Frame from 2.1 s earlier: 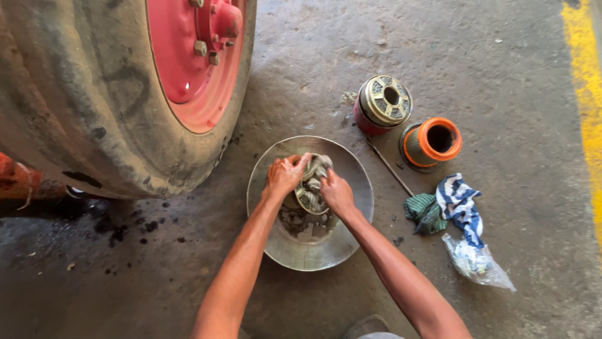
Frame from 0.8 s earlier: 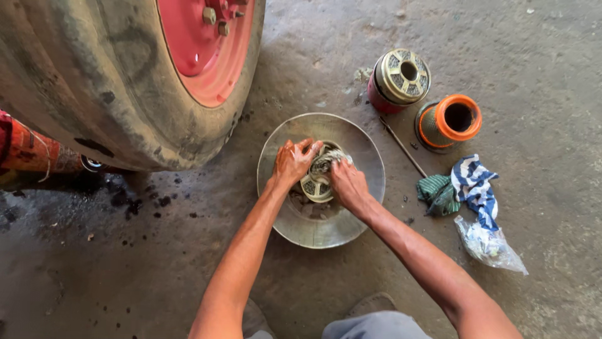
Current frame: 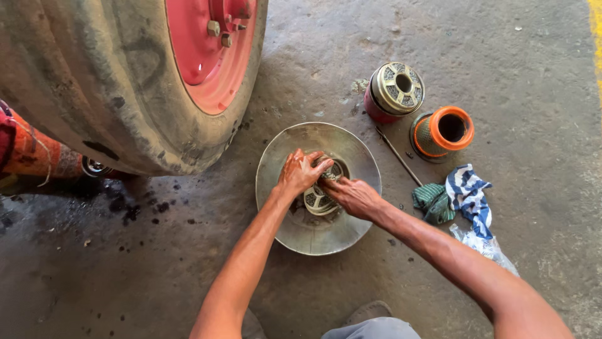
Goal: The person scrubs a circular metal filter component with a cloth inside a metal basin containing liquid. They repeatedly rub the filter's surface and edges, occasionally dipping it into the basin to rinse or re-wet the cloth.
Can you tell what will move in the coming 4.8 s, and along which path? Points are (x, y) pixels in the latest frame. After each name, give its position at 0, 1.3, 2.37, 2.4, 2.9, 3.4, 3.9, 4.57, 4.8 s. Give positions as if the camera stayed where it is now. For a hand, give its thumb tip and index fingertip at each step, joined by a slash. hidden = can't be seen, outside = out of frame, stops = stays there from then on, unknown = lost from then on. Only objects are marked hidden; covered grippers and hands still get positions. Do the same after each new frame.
round brass mesh filter: (323, 188) (292, 140) (309, 157) (309, 157) (318, 170) (327, 179) (319, 171) (314, 151) (316, 150)
grey striped wet rag: (330, 172) (322, 185) (322, 202) (323, 203) (311, 165) (302, 158) (318, 179) (333, 197) (332, 195)
left hand: (331, 162)/(320, 152) (299, 131)/(275, 108) (283, 149)/(282, 145) (282, 150)/(282, 145) (294, 159)/(301, 155) (303, 161)/(306, 154) (304, 155)/(301, 146) (291, 135)/(288, 129) (291, 133)/(289, 129)
right hand: (342, 197)/(322, 185) (350, 199)/(341, 197) (328, 193)/(326, 184) (334, 190)/(326, 186) (309, 177)/(307, 165) (306, 165)/(309, 158) (339, 194)/(334, 192) (339, 198)/(334, 183) (331, 188)/(336, 169)

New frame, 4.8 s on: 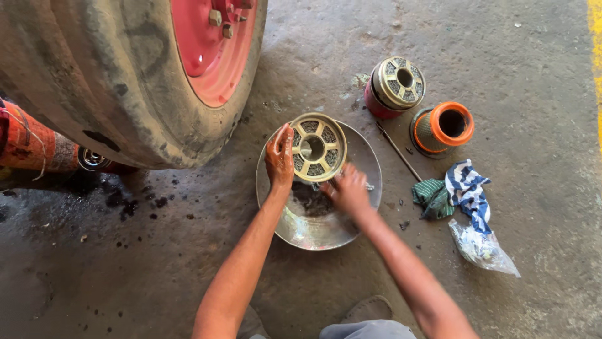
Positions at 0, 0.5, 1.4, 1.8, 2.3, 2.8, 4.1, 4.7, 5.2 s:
round brass mesh filter: (314, 147) (308, 154) (318, 177) (307, 168) (302, 153) (305, 156) (302, 162) (302, 155) (300, 157)
grey striped wet rag: (329, 192) (351, 197) (308, 140) (354, 136) (323, 202) (330, 211) (343, 160) (334, 190) (324, 207)
left hand: (290, 130)/(287, 126) (279, 142)/(287, 144) (295, 156)/(300, 160) (283, 149)/(284, 145) (269, 139)/(273, 132) (274, 142)/(279, 137) (278, 144)/(279, 140) (272, 140)/(276, 135) (270, 143)/(275, 139)
right hand: (329, 185)/(333, 166) (353, 176)/(342, 181) (316, 144)/(314, 140) (345, 139)/(353, 134) (335, 204)/(331, 187) (325, 196)/(325, 191) (349, 136)/(347, 136) (334, 190)/(337, 175) (335, 195)/(333, 188)

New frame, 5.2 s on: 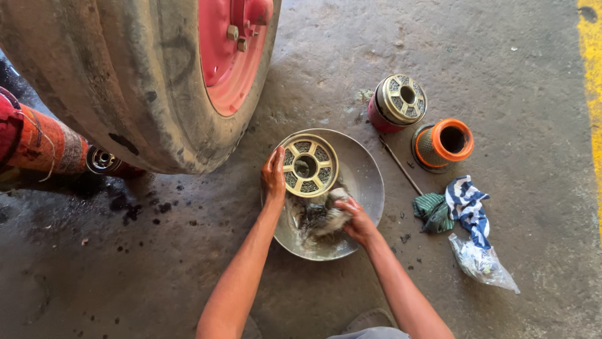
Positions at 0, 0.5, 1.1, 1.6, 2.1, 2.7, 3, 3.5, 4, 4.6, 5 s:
round brass mesh filter: (307, 165) (318, 170) (318, 174) (320, 185) (304, 189) (335, 197) (306, 188) (307, 177) (306, 173) (317, 172) (331, 180)
grey striped wet rag: (328, 216) (322, 171) (331, 166) (342, 166) (311, 156) (363, 161) (361, 175) (341, 180) (342, 185) (347, 202) (304, 171)
left hand: (278, 150)/(282, 147) (292, 153)/(298, 153) (293, 157)/(298, 155) (301, 169)/(298, 169) (297, 153)/(298, 141) (332, 146)/(353, 146) (299, 151)/(295, 146) (289, 167)/(282, 163) (284, 162)/(286, 162) (293, 161)/(297, 163) (303, 172)/(311, 167)
right hand: (340, 203)/(338, 196) (332, 173)/(328, 168) (331, 168)/(330, 164) (333, 171)/(348, 138) (314, 185)/(316, 149) (345, 189)/(349, 156) (380, 173)/(372, 163) (330, 214)/(335, 187) (320, 206)/(326, 185) (336, 193)/(330, 186) (305, 176)/(308, 180)

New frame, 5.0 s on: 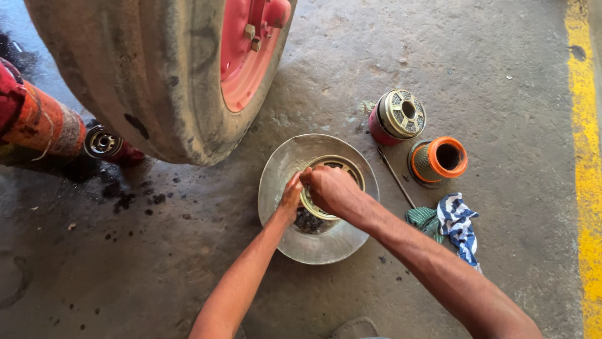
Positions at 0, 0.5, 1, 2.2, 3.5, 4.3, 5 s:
round brass mesh filter: (331, 186) (332, 184) (315, 166) (329, 152) (328, 154) (322, 158) (332, 157)
grey striped wet rag: (311, 176) (314, 179) (346, 187) (331, 201) stops
left hand: (304, 177)/(312, 172) (305, 171)/(312, 169) (297, 153)/(288, 154) (324, 153)/(299, 136) (323, 152)/(298, 136) (313, 147)/(292, 136) (324, 153)/(303, 139)
right hand: (310, 181)/(312, 185) (316, 177)/(313, 171) (332, 200)/(351, 180) (321, 185)/(326, 186) (319, 186)/(325, 187) (376, 168)/(378, 180) (328, 187)/(333, 185)

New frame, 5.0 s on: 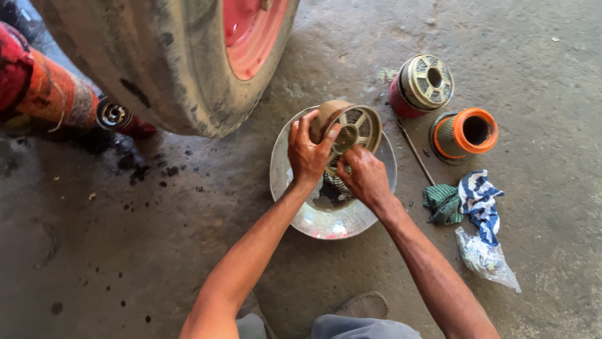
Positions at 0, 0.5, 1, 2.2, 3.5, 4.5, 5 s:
round brass mesh filter: (346, 133) (333, 137) (332, 134) (332, 140) (327, 136) (332, 141) (334, 144)
grey striped wet rag: (338, 180) (338, 180) (343, 182) (323, 148) (347, 176) (342, 146) (321, 141)
left hand: (338, 128)/(316, 114) (320, 123)/(303, 117) (310, 121)/(299, 119) (311, 126)/(304, 128) (303, 124)/(297, 124) (310, 129)/(303, 129) (311, 131)/(306, 131)
right hand: (340, 164)/(346, 163) (373, 171)/(378, 144) (345, 173)/(350, 160) (343, 160)/(334, 150) (356, 174)/(360, 164) (342, 165)/(331, 150) (334, 155)/(338, 152)

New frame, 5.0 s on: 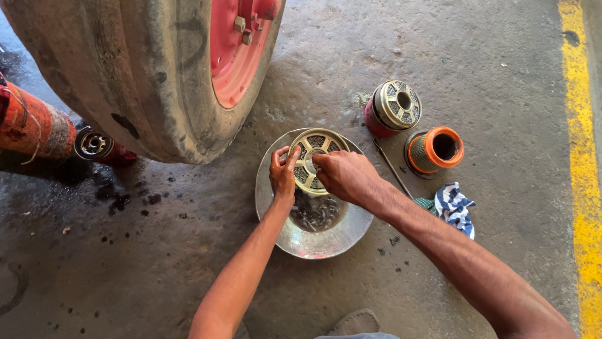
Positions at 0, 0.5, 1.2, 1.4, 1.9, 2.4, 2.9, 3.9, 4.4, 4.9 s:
grey striped wet rag: (319, 169) (352, 150) (333, 201) (341, 181) (351, 205) (330, 156) (332, 146) (332, 190) (343, 203) (331, 150)
left hand: (296, 149)/(290, 149) (294, 148)/(288, 147) (286, 146)/(281, 145) (285, 145)/(280, 145) (284, 148)/(278, 149) (291, 151)/(281, 151) (291, 150)/(282, 150) (284, 147)/(277, 146) (285, 150)/(277, 150) (291, 156)/(288, 157)
right hand: (320, 173)/(324, 170) (348, 155)/(352, 146) (334, 191)/(335, 181) (315, 199)/(322, 181) (352, 183)/(340, 191) (330, 157)/(328, 154) (334, 147)/(330, 145) (326, 189)/(332, 171) (343, 194)/(335, 188) (331, 148)/(327, 145)

